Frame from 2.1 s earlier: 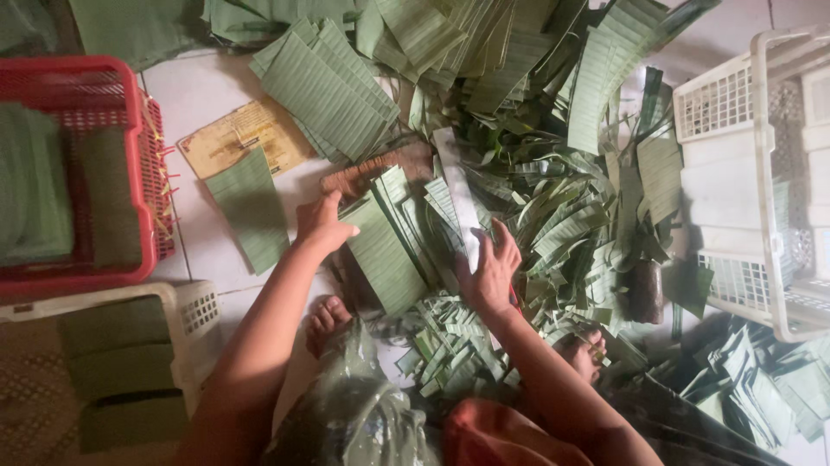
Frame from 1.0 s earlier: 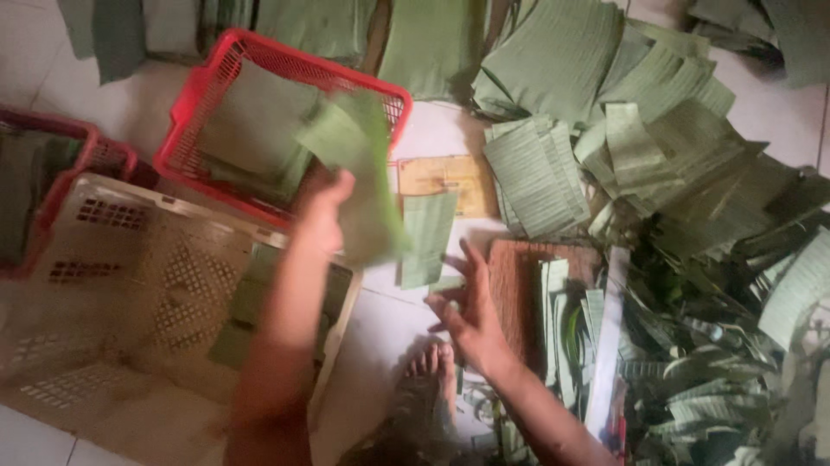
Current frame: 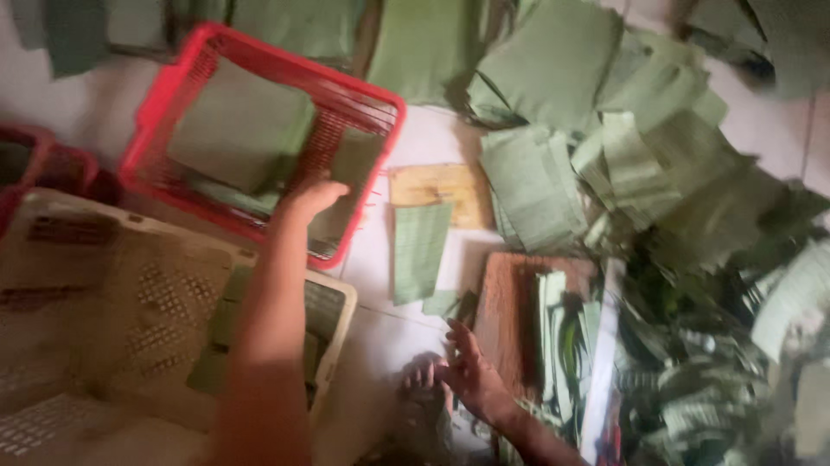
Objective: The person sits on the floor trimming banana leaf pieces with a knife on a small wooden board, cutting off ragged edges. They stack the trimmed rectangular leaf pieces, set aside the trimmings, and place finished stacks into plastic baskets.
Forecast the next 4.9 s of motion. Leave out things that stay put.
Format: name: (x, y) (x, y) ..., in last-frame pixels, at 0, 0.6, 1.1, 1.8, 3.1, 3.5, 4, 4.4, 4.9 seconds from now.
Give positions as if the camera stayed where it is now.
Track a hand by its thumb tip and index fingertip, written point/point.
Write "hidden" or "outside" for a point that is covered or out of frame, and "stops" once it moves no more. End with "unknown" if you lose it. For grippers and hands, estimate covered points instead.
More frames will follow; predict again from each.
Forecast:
bunch of long banana leaf offcuts: hidden hidden hidden (721, 291) (638, 370) (633, 375) (642, 377) (653, 406) (682, 412)
left hand: (352, 187)/(348, 179) (484, 234)/(482, 221) (559, 306)/(549, 273) outside/(776, 316) (669, 392)/(726, 383) (653, 394)/(719, 386) (677, 415)/(732, 405) (699, 427)/(757, 428) (755, 454)/(787, 437)
right hand: (440, 370)/(452, 322) (557, 349)/(561, 339) (555, 364)/(562, 344) (825, 375)/(823, 343) (812, 458)/outside outside outside/(789, 461) outside outside

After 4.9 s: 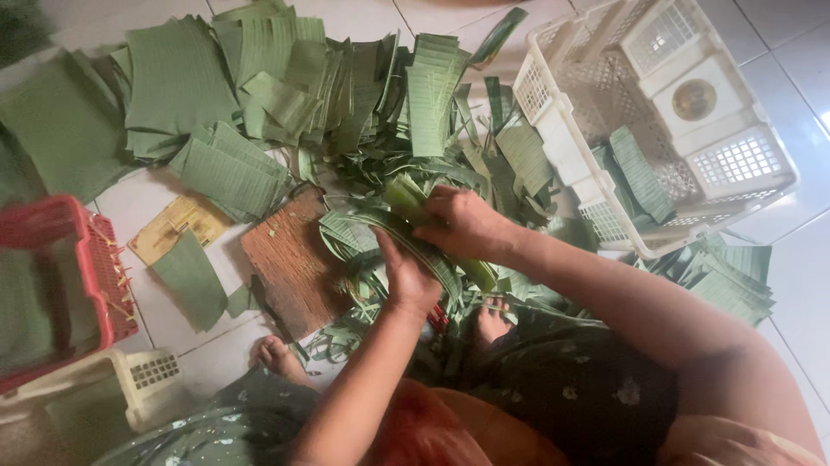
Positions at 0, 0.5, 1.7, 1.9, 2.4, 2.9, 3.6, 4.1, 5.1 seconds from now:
stack of ribbed banana leaf pieces: (231, 171) (231, 171) (231, 171) (231, 171) (225, 174) (227, 178) (259, 267) (404, 206) (291, 267)
bunch of long banana leaf offcuts: (418, 233) (538, 155) (515, 236) stops
left hand: (372, 229)/(411, 201) (399, 231)/(420, 232) (267, 231)/(257, 227) (187, 218)/(199, 220) (184, 182)/(201, 193) (190, 185)/(208, 186) (248, 268)/(193, 244) (263, 288)/(211, 261) (271, 287)/(269, 279)
right hand: (424, 232)/(431, 221) (551, 130)/(561, 86) unknown

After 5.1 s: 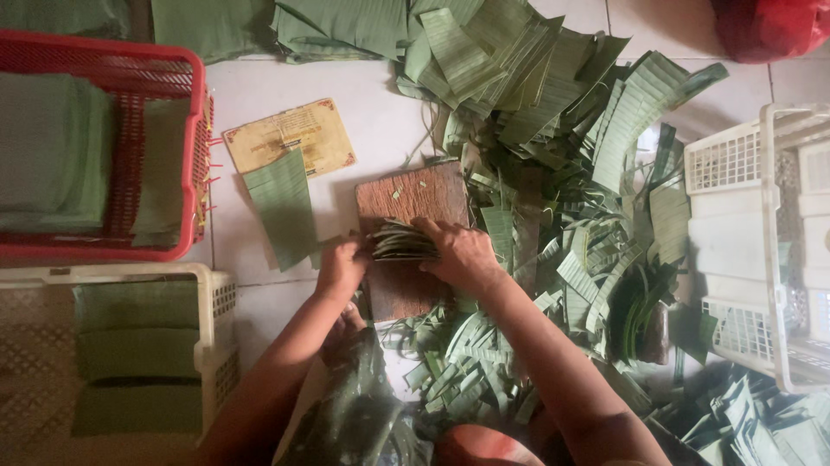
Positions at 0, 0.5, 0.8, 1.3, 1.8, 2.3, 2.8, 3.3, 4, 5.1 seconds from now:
stack of ribbed banana leaf pieces: (399, 241) (402, 243) (420, 237) (415, 229) (420, 234) (420, 226) (422, 237) (418, 238) stops
metal ruler: (527, 246) (527, 246) (527, 246) (527, 246) (527, 246) (527, 246) (527, 246) (527, 246) (515, 249) (445, 274)
left hand: (367, 253)/(367, 242) (405, 266)/(370, 207) (388, 237)/(382, 227) (381, 243)/(375, 225) (378, 242)/(370, 228) (380, 229)/(369, 212) (387, 216)/(390, 192) (411, 266)/(398, 218) (413, 283)/(397, 216) (409, 284)/(406, 213)
right hand: (426, 264)/(420, 223) (421, 241)/(409, 223) (457, 243)/(455, 216) (455, 260)/(463, 221) (460, 262)/(467, 233) (460, 262)/(462, 245) (418, 286)/(419, 280) (508, 282)/(517, 276) (534, 277)/(543, 274) (536, 299)/(541, 292)

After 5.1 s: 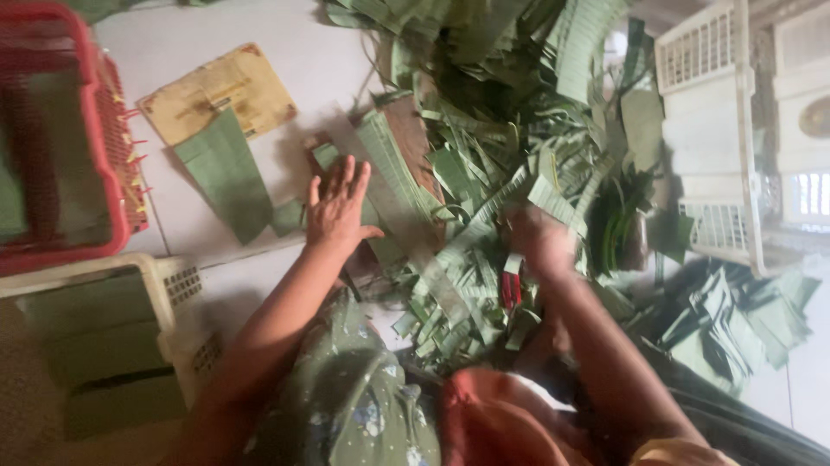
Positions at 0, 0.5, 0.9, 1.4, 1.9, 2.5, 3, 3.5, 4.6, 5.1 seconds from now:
red utility knife: (511, 285) (511, 277) (504, 254) (451, 266) (451, 265) (451, 265) (450, 264) (450, 263) (451, 263) (448, 231)
left hand: (381, 236)/(363, 161) (388, 227)/(364, 161) (391, 224)/(366, 162) (387, 243)/(366, 162) (388, 245)/(364, 161) (389, 243)/(364, 162) (390, 242)/(364, 161) (380, 212)/(365, 161) (390, 227)/(364, 161) (389, 230)/(364, 160)
right hand: (513, 229)/(516, 222) (504, 272)/(518, 266) (487, 264)/(493, 251) (435, 278)/(442, 277) (434, 276)/(441, 275) (434, 276)/(440, 273) (434, 276)/(441, 273) (435, 276)/(441, 274) (436, 275)/(441, 270) (444, 244)/(450, 235)

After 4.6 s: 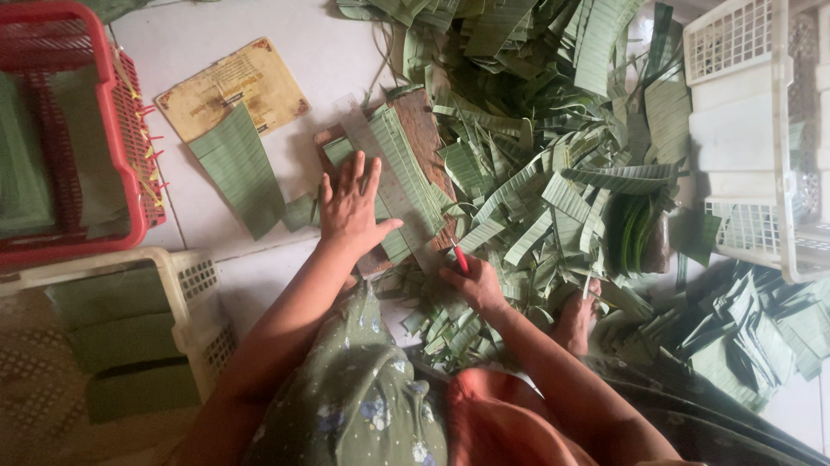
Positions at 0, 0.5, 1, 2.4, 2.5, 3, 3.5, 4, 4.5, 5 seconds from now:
metal ruler: (401, 205) (401, 207) (402, 214) (401, 214) (401, 214) (402, 216) (401, 211) (401, 210) (404, 221) (403, 213)
red utility knife: (462, 260) (459, 228) (393, 159) (398, 165) (396, 162) (392, 160) (449, 266) (404, 180) (392, 157) (456, 276)
right hand: (446, 272)/(451, 267) (453, 241)/(460, 232) (390, 176)/(403, 171) (397, 181)/(411, 176) (393, 179)/(408, 175) (393, 173)/(406, 168) (451, 283)/(459, 271) (408, 204)/(417, 194) (388, 172)/(398, 157) (454, 287)/(466, 279)

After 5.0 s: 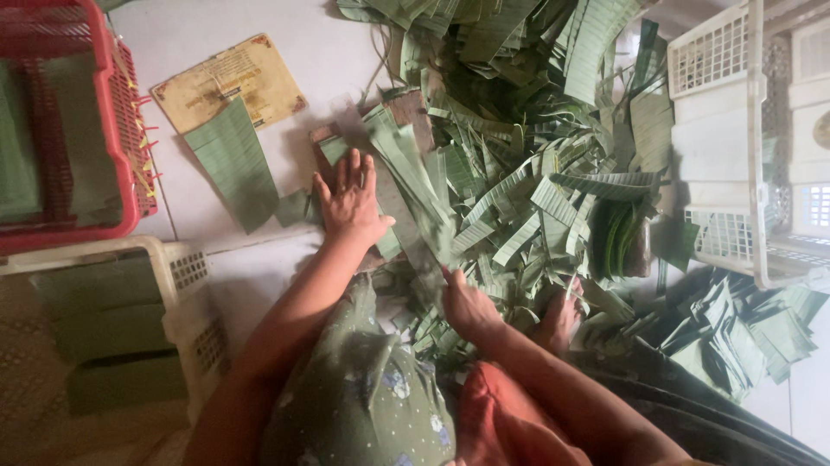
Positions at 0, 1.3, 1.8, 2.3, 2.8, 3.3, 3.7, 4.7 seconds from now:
metal ruler: (396, 211) (395, 207) (394, 214) (390, 203) (387, 196) (482, 146) (471, 163) (471, 163)
red utility knife: (446, 274) (453, 284) (392, 161) (430, 245) (429, 235) (509, 187) (514, 197) (514, 197)
left hand: (391, 221)/(365, 154) (391, 221)/(366, 155) (389, 222)/(364, 157) (391, 221)/(366, 154) (364, 182)/(331, 132) (350, 173)/(332, 132) (350, 174)/(337, 130) (344, 170)/(342, 139)
right hand: (444, 286)/(455, 278) (453, 299)/(458, 282) (389, 175)/(401, 166) (431, 255)/(438, 244) (415, 275)/(435, 236) (497, 210)/(527, 185) (425, 206)/(428, 174) (429, 135)/(416, 116)

